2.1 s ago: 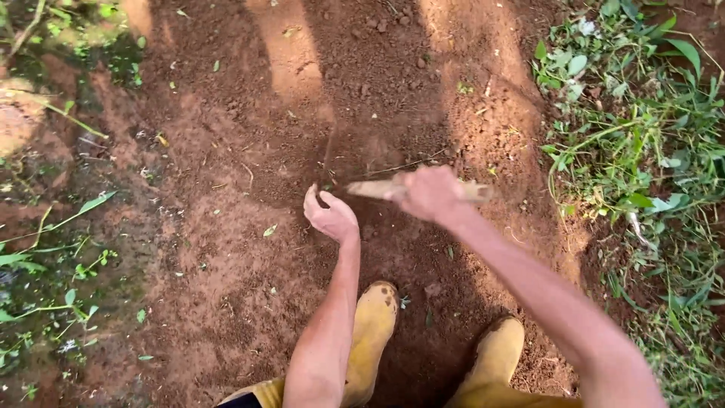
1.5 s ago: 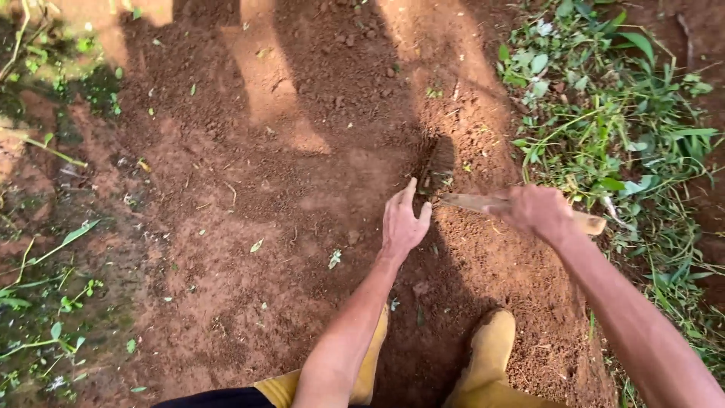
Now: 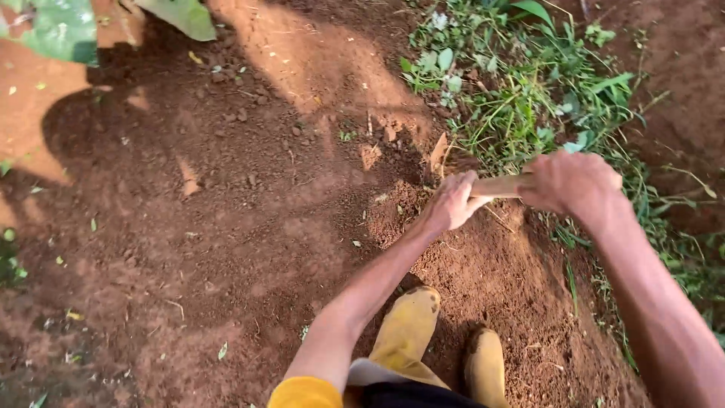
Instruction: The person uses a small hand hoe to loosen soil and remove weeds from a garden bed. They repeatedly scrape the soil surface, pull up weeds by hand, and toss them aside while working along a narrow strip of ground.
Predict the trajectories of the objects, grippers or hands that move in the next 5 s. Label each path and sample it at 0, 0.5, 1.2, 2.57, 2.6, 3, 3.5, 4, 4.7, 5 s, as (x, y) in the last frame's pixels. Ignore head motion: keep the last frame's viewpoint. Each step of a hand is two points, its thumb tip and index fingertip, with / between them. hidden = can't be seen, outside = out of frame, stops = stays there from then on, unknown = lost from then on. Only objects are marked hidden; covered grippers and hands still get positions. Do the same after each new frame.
small hand hoe with wooden handle: (489, 187) (420, 228) (483, 172) (490, 184) (492, 183) (523, 180) (560, 152) (578, 173) (587, 128) (539, 173)
left hand: (487, 198)/(476, 186) (417, 247)/(412, 237) (473, 164)/(471, 164) (474, 199)/(476, 181) (478, 198)/(479, 181) (510, 195)/(514, 179) (545, 172)/(552, 157) (540, 218)/(556, 184) (581, 113)/(588, 128) (529, 163)/(534, 177)
right hand: (526, 185)/(553, 197) (447, 228)/(445, 219) (510, 186)/(521, 172) (570, 169)/(576, 172) (585, 173)/(596, 180) (547, 162)/(556, 172) (555, 150)/(571, 146) (577, 166)/(596, 159) (581, 124)/(587, 114) (532, 183)/(537, 178)

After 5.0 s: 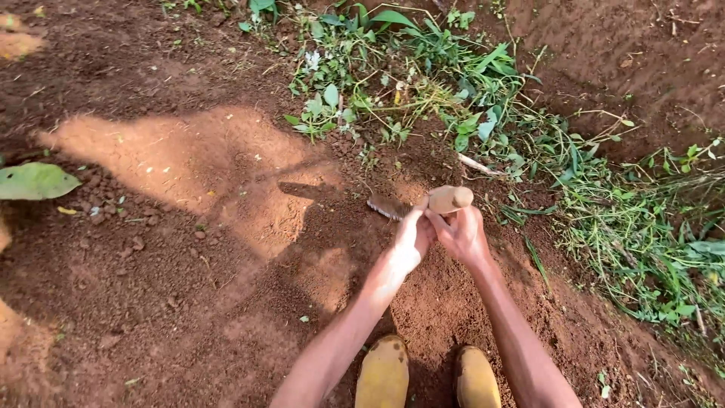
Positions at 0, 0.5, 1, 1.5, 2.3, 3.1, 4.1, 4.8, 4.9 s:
small hand hoe with wooden handle: (436, 201) (411, 164) (405, 159) (380, 190) (306, 254) (281, 288) (246, 301) (249, 310) (254, 303)
left hand: (424, 194)/(439, 200) (400, 171)/(407, 179) (380, 190)/(398, 198) (366, 196)/(395, 203) (291, 247)/(294, 255) (220, 291)/(217, 281) (217, 303)/(219, 302) (211, 310)/(212, 309) (210, 313)/(212, 312)
right hand: (432, 215)/(432, 211) (405, 180)/(408, 165) (402, 161)/(414, 147) (375, 180)/(395, 169) (332, 261)/(324, 288) (285, 314)/(295, 319) (243, 334)/(252, 330) (249, 341)/(259, 340) (251, 330)/(260, 333)

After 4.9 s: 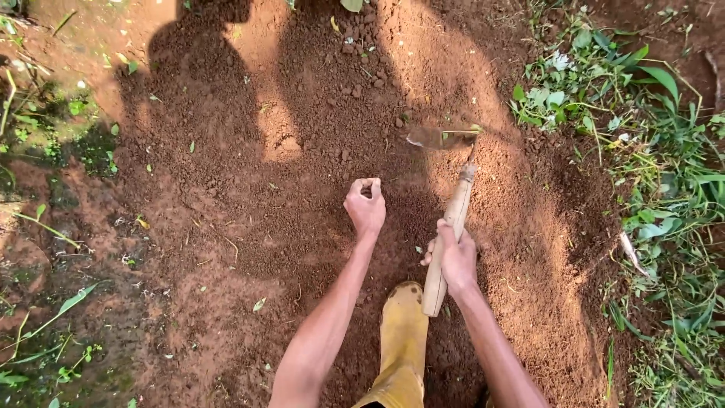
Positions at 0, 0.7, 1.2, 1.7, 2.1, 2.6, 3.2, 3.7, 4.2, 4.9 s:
small hand hoe with wooden handle: (459, 204) (660, 219) (421, 227) (305, 265) (228, 254) (196, 262) (209, 232) (190, 246) (198, 259) (247, 237)
left hand: (377, 184)/(377, 184) (575, 214)/(580, 174) (328, 277)/(332, 265) (233, 256)/(233, 251) (195, 243)/(189, 241) (190, 245)/(191, 244) (181, 234)/(183, 235) (196, 229)/(195, 229) (188, 234)/(188, 233) (227, 240)/(222, 226)
right hand: (442, 221)/(436, 229) (609, 232)/(601, 238) (405, 249)/(409, 252) (298, 290)/(308, 292) (232, 282)/(240, 283) (196, 287)/(209, 280) (213, 260)/(215, 261) (190, 271)/(202, 264) (196, 285)/(212, 274) (247, 259)/(250, 262)

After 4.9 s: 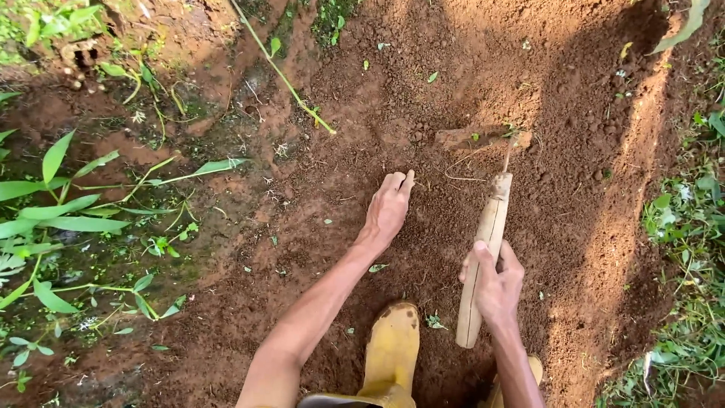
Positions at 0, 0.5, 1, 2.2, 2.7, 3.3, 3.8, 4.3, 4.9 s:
small hand hoe with wooden handle: (493, 221) (462, 225) (446, 244) (443, 222) (476, 228) (487, 242) (466, 246) (515, 236) (487, 250)
left hand: (407, 192)/(412, 175) (374, 182)/(373, 178) (374, 179)/(376, 174) (369, 200)/(367, 195) (379, 215)/(378, 211) (394, 217)/(389, 202) (389, 227)/(389, 225) (413, 202)/(402, 209) (399, 226)/(395, 223)
right hand: (483, 243)/(472, 244) (458, 254)/(459, 245) (438, 272)/(441, 262) (441, 255)/(441, 251) (473, 255)/(468, 251) (486, 273)/(482, 269) (466, 274)/(466, 269) (510, 265)/(506, 263) (488, 281)/(484, 277)

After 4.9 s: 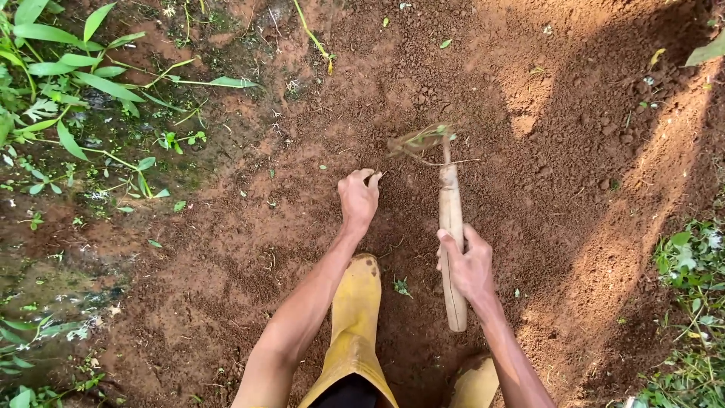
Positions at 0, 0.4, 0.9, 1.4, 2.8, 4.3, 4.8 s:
small hand hoe with wooden handle: (451, 207) (446, 211) (464, 203) (427, 201) (648, 366) outside outside
left hand: (381, 178)/(378, 176) (402, 189)/(385, 174) (362, 163)/(356, 156) (361, 162)/(358, 161) (654, 262)/(619, 263) outside (688, 359)/(689, 360)
right hand: (443, 235)/(444, 235) (438, 234)/(440, 233) (458, 226)/(453, 229) (420, 228)/(422, 223) (623, 387)/(612, 378) outside outside

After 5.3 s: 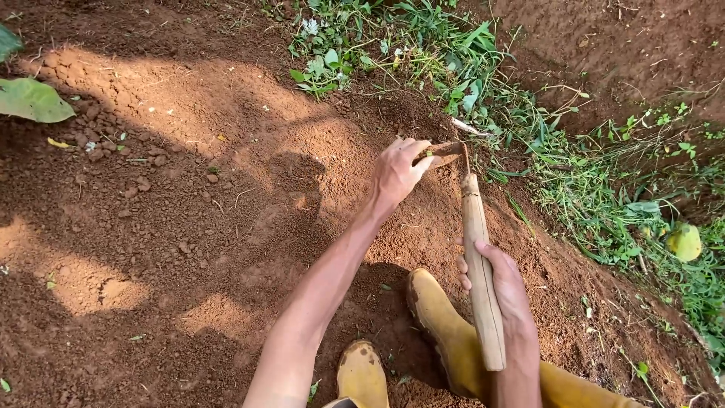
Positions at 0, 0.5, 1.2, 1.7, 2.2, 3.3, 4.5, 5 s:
small hand hoe with wooden handle: (475, 227) (469, 227) (461, 227) (465, 228) (451, 228) (427, 232) (417, 238) (416, 222)
left hand: (429, 156)/(429, 145) (393, 144)/(400, 140) (396, 159)/(398, 150) (378, 162)/(381, 138) (387, 161)/(383, 158) (397, 165)/(392, 173) (364, 159)/(353, 157) (340, 180)/(343, 172)
right hand: (478, 243)/(458, 241) (472, 242)/(455, 244) (465, 243)/(447, 240) (466, 242)/(447, 239) (455, 244)/(437, 241) (440, 242)/(409, 239) (427, 247)/(403, 245) (421, 239)/(401, 232)

